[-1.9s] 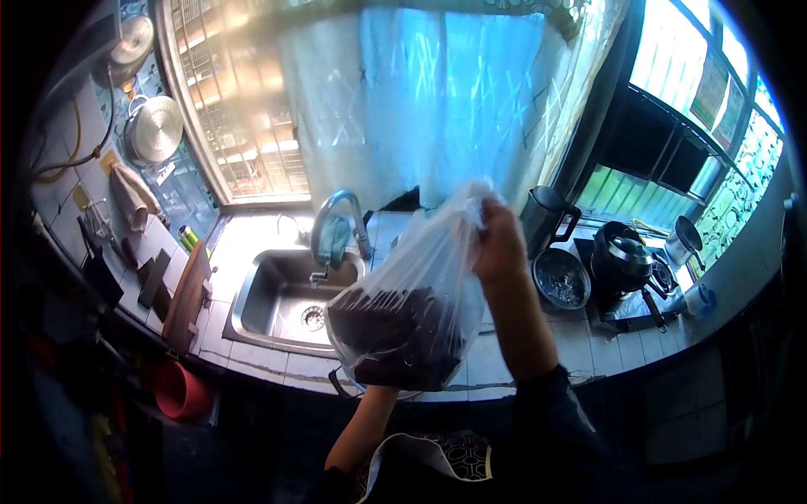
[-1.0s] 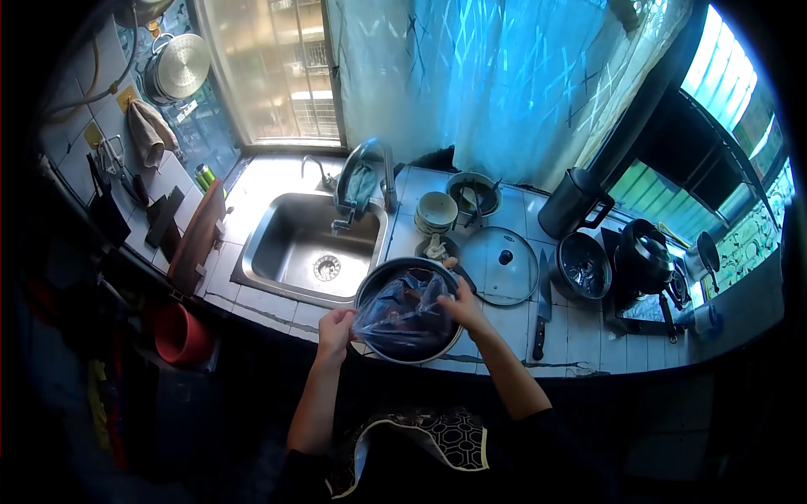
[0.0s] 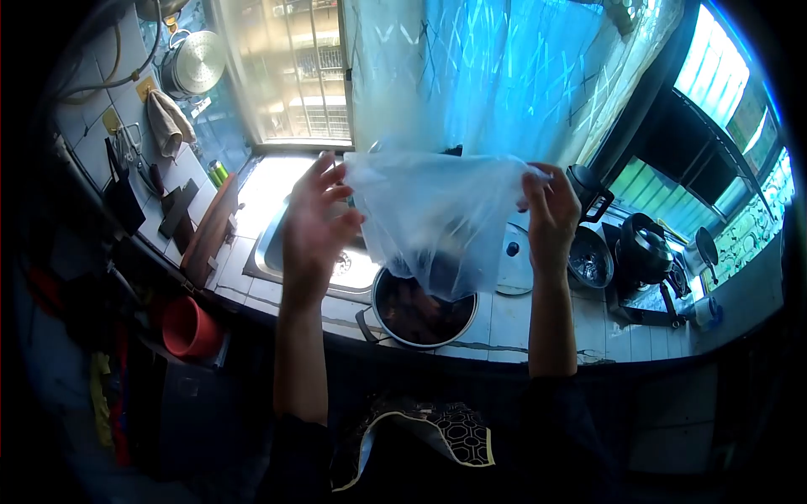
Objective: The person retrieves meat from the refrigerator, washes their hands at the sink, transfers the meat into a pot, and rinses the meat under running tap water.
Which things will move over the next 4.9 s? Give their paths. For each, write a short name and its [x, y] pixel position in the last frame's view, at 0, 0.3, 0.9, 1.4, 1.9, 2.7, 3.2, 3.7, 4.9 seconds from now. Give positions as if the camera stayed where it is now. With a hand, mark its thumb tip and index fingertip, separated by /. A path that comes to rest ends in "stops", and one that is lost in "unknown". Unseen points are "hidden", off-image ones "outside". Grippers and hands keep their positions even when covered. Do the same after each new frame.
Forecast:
clear plastic bag: [435, 217] [362, 220] [195, 319] [160, 343] [144, 326] [163, 319] [180, 329] [183, 334] [192, 331]
left hand: [356, 205]/[330, 161] [367, 336]/[288, 276] [183, 342]/[183, 328] [147, 350]/[153, 345] [137, 330]/[143, 323] [149, 324]/[151, 318] [162, 340]/[164, 339] [165, 342]/[165, 342] [169, 316]/[173, 319]
right hand: [527, 176]/[527, 169] [316, 121]/[317, 127] [167, 324]/[152, 292] [158, 294]/[160, 294] [134, 314]/[131, 317] [166, 315]/[164, 310] [180, 346]/[184, 345] [191, 361]/[192, 359] [207, 311]/[213, 310]

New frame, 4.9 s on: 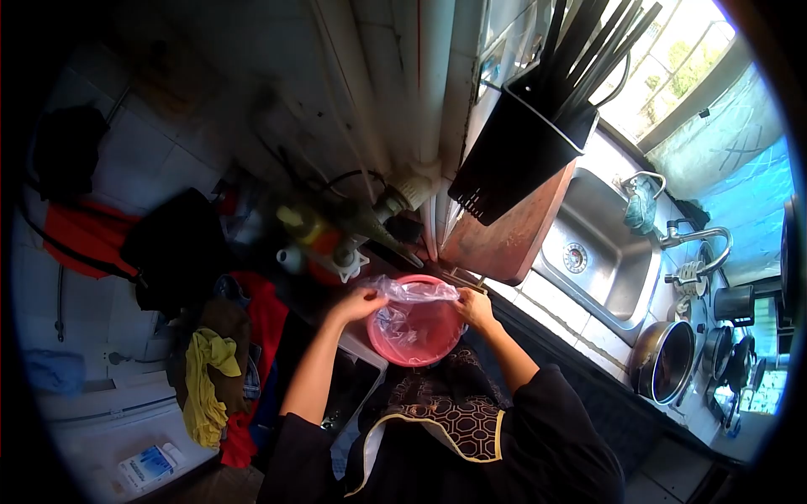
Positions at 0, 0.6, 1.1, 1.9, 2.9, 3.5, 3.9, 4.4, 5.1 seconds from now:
clear plastic bag: [411, 315] [423, 335] [410, 308] [395, 302] [412, 311] stops
steel pot with two handles: [663, 362] [663, 362] [663, 362] [663, 362] [666, 361] [643, 312] [636, 260] [652, 245] [716, 221]
dark red meat chunks: [669, 365] [669, 365] [669, 365] [669, 365] [664, 365] [644, 319] [636, 268] [658, 248] [671, 244]
red plastic bucket: [415, 320] [426, 339] [411, 311] [396, 303] [412, 311] stops
left hand: [387, 300]/[381, 294] [383, 304]/[382, 309] [352, 284]/[367, 292] [403, 333]/[396, 322] [649, 372]/[637, 371] [627, 304]/[621, 304] [615, 243]/[610, 238] [632, 205]/[622, 195] [716, 255]/[709, 225]
right hand: [453, 297]/[456, 294] [463, 301]/[446, 306] [454, 317]/[454, 311] [438, 331]/[448, 320] [695, 341]/[693, 343] [670, 301]/[663, 308] [666, 257]/[657, 261] [681, 260]/[673, 248] [783, 294]/[777, 267]

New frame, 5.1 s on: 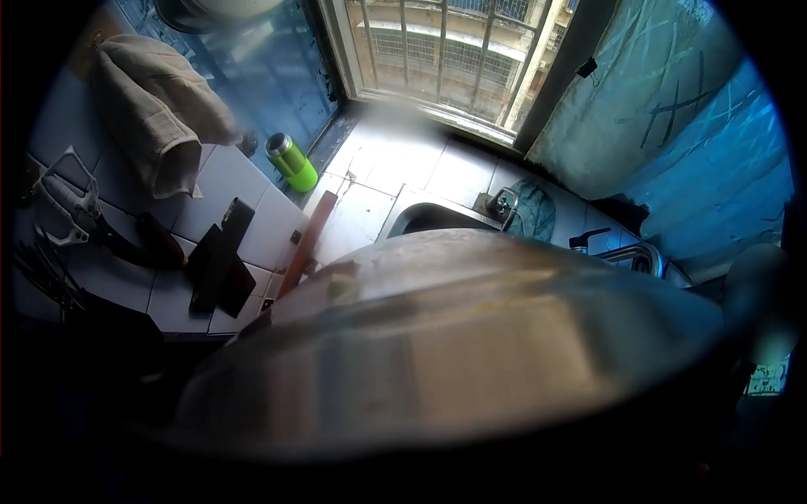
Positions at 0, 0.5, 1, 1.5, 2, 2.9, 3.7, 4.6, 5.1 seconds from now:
steel pot with two handles: [441, 359] [438, 332] [457, 306] [461, 310] [468, 309] stops
dark red meat chunks: [432, 353] [433, 356] [453, 321] [461, 312] [467, 314] [456, 312] [467, 314] [474, 311] [475, 309]
left hand: [190, 473]/[180, 433] [277, 337]/[279, 314] [397, 280]/[398, 273] [415, 290]/[410, 286] [428, 293]/[421, 277] [479, 315]/[475, 305] [503, 311]/[508, 318] [457, 315]/[452, 304] [470, 308]/[463, 303]
right hand: [710, 486]/[740, 368] [564, 322]/[566, 279] [506, 312]/[518, 303] [512, 311]/[525, 308] [603, 219]/[600, 221] [498, 328]/[504, 319] [503, 306]/[497, 307] [499, 306]/[499, 305] [488, 308]/[489, 306]

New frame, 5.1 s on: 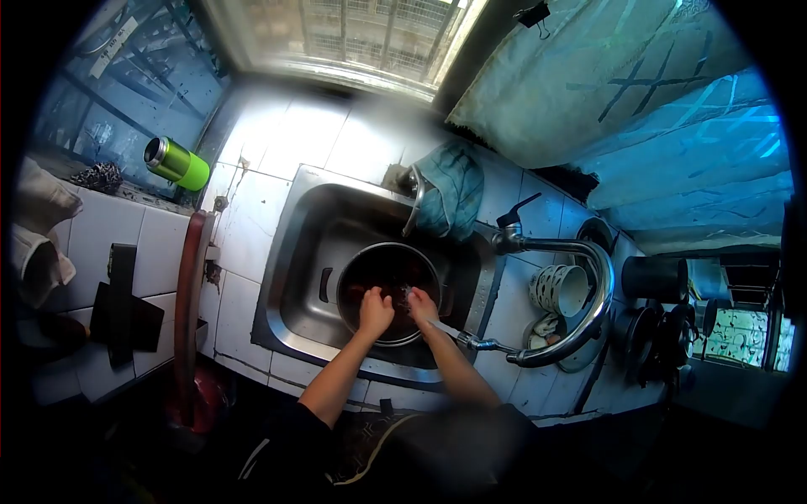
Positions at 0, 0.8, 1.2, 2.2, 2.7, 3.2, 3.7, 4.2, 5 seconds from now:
dark red meat chunks: [392, 300] [378, 306] [378, 306] [389, 300] [386, 303] [383, 303] [385, 297] [384, 298] [392, 316]
left hand: [388, 296]/[381, 290] [418, 295]/[427, 288] [418, 291]/[420, 291] [374, 306]/[371, 301] [412, 310]/[415, 301] [430, 287]/[432, 289] [409, 282]/[402, 259] [411, 282]/[411, 271] [386, 307]/[397, 311]
right hand: [409, 294]/[411, 288] [422, 287]/[417, 287] [424, 294]/[421, 285] [409, 306]/[409, 304] [416, 294]/[409, 287] [429, 286]/[423, 277] [416, 313]/[412, 312] [411, 317]/[407, 316] [418, 295]/[410, 288]

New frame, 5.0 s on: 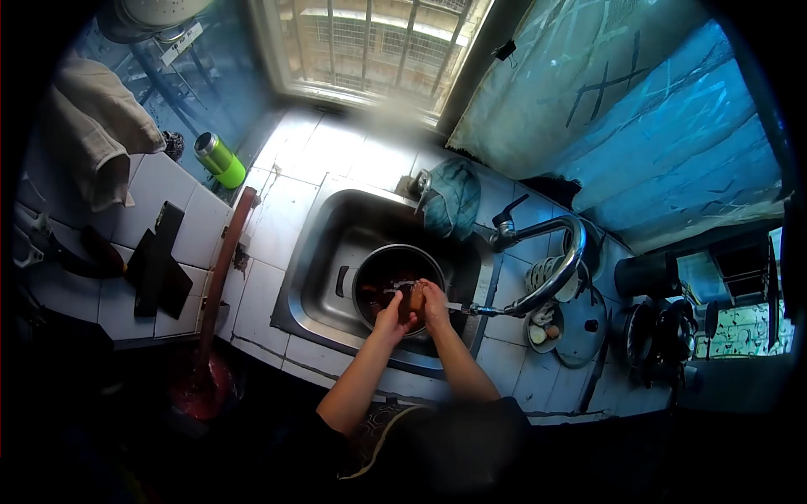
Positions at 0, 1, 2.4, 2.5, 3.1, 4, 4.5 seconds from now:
left hand: [398, 290]/[407, 297] [398, 305]/[406, 303] [417, 286]/[404, 263] [419, 288]/[404, 263] [422, 310]/[422, 280] [356, 298]/[333, 273] [354, 293]/[334, 267]
right hand: [426, 282]/[418, 278] [423, 282]/[424, 273] [421, 305]/[423, 303] [423, 306]/[427, 302] [434, 299]/[436, 295] [401, 266]/[410, 264] [380, 304]/[391, 291]

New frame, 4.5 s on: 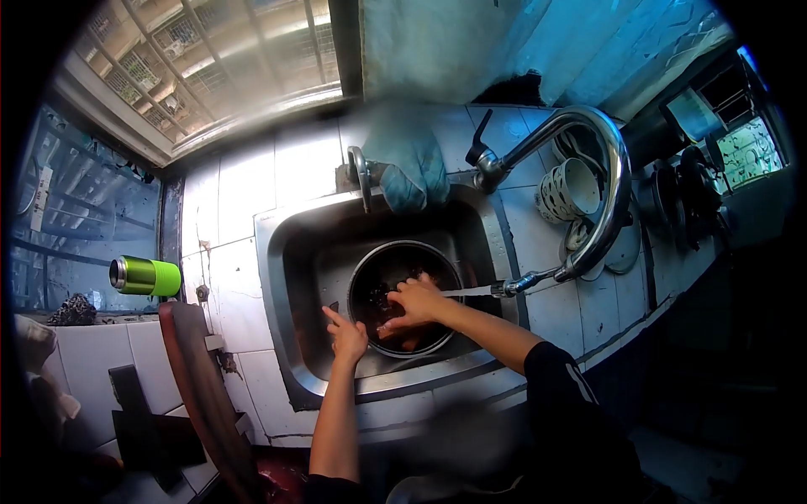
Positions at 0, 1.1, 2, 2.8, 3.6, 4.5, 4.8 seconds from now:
left hand: [359, 325]/[321, 309] [357, 329]/[318, 316] [356, 315]/[322, 290] stops
right hand: [392, 325]/[396, 302] [382, 291]/[396, 275] [403, 311]/[403, 273] [409, 321]/[419, 297] [402, 335]/[393, 309] [402, 259]/[413, 263] [381, 297]/[391, 281]

